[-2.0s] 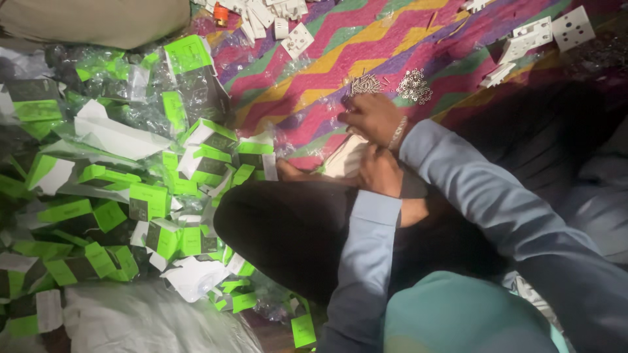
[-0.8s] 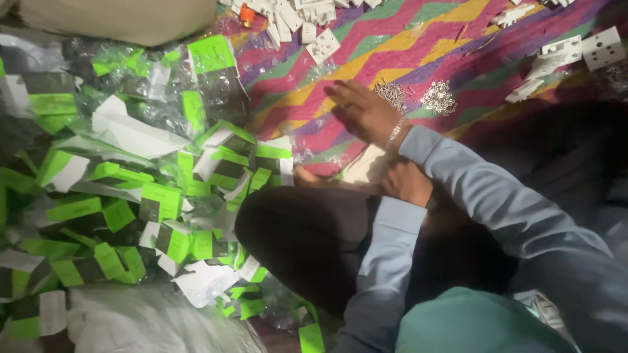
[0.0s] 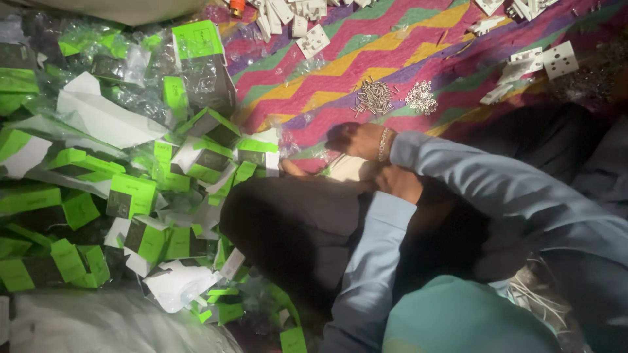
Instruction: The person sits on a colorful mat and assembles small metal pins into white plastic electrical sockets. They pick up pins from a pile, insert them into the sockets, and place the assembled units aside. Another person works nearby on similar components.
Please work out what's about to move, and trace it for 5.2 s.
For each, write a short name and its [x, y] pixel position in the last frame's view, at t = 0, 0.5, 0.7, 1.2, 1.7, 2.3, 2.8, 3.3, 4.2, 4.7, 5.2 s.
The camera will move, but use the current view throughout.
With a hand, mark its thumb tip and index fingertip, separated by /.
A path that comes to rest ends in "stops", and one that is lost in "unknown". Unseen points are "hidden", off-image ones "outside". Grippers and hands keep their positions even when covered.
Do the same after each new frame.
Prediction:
left hand: [417, 173]/[409, 163] [419, 150]/[404, 149] [411, 154]/[399, 149] [406, 135]/[392, 119] [394, 108]/[382, 76] [386, 101]/[379, 70] [386, 98]/[381, 72] [378, 96]/[377, 75] [384, 84]/[381, 74] [384, 98]/[396, 93] [363, 127]/[371, 134]

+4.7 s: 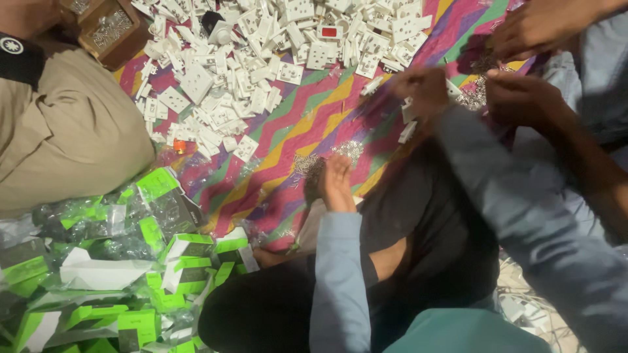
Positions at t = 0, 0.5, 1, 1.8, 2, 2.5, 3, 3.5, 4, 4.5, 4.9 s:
small metal pins held as a bunch: hidden [335, 202] [346, 181] [335, 180] [336, 180] [333, 181] [333, 178] [334, 179] [334, 183] [332, 178] [332, 178]
left hand: [328, 165]/[337, 156] [326, 191]/[335, 193] [344, 181]/[347, 174] [335, 180]/[341, 182] [335, 180]/[341, 179] [332, 181]/[335, 178] [336, 182]/[338, 179] [335, 181]/[338, 179] [334, 183]/[341, 181] [331, 180]/[337, 178] [330, 179]/[339, 183]
right hand: [393, 90]/[391, 84] [342, 197]/[337, 192] [343, 176]/[343, 175] [341, 180]/[339, 174] [338, 182]/[335, 177] [339, 184]/[338, 178] [337, 178]/[347, 182] [337, 178]/[345, 178] [340, 185]/[339, 182] stops

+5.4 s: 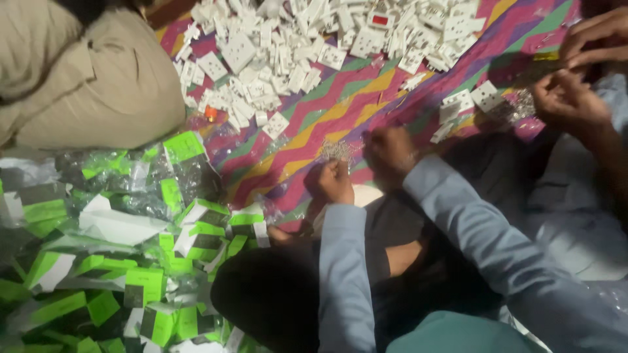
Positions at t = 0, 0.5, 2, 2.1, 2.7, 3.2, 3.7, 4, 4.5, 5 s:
left hand: [344, 162]/[341, 164] [344, 162]/[341, 166] [338, 160]/[345, 154] [340, 159]/[345, 155] [343, 161]/[346, 155] [346, 163]/[350, 162] [350, 166]/[351, 165] [351, 166]/[351, 164] [348, 165]/[351, 163] [340, 164]/[348, 175]
right hand: [369, 141]/[373, 144] [362, 157]/[357, 148] [350, 172]/[346, 166] [351, 165]/[348, 159] [353, 165]/[345, 159] [351, 163]/[352, 164] [355, 159]/[359, 158] [356, 156]/[359, 157] [353, 162]/[355, 162] [372, 141]/[372, 137]

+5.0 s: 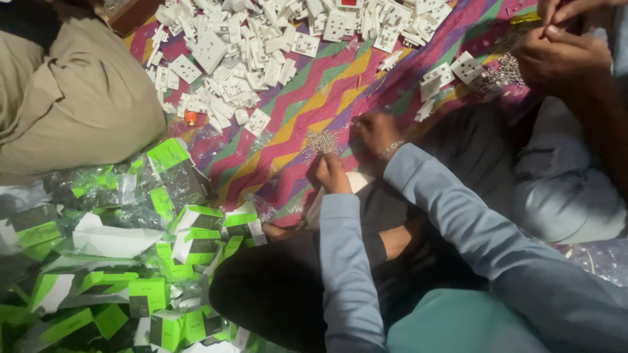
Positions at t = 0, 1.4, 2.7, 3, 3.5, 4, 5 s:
left hand: [329, 152]/[338, 162] [332, 148]/[338, 142] [338, 146]/[342, 144] [336, 148]/[340, 143] stops
right hand: [358, 125]/[357, 121] [338, 154]/[334, 148] [339, 145]/[339, 142] [337, 145]/[342, 144] [336, 147]/[341, 148] [335, 149]/[339, 151] [337, 144]/[338, 142]

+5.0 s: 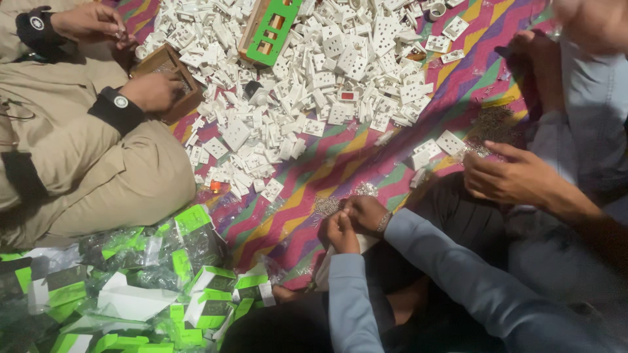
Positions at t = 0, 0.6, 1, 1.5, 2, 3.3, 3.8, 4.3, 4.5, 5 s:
left hand: [344, 213]/[345, 211] [342, 214]/[344, 213] [338, 213]/[346, 212] [340, 212]/[348, 210] [341, 210]/[350, 206] [338, 211]/[346, 208] [332, 212]/[343, 217] [331, 211]/[333, 219] [326, 209]/[337, 204] [338, 210]/[344, 203]
right hand: [344, 210]/[345, 209] [344, 212]/[346, 213] [340, 215]/[344, 216] [340, 215]/[338, 215] [342, 215]/[335, 212] [344, 214]/[343, 214] [345, 221]/[343, 219] [353, 203]/[354, 199] [345, 224]/[340, 214] [345, 218]/[341, 209]

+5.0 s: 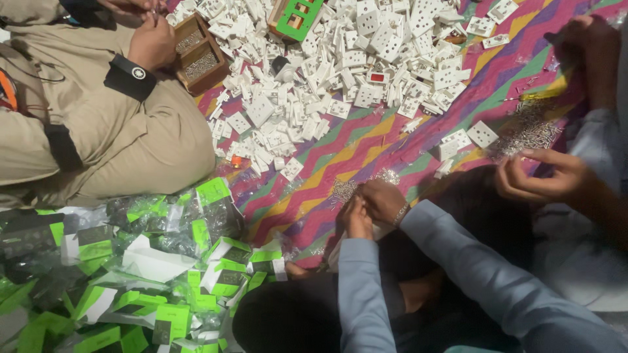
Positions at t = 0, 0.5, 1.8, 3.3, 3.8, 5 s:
small metal pins held as a bunch: [358, 195] [365, 194] [360, 196] [350, 197] stops

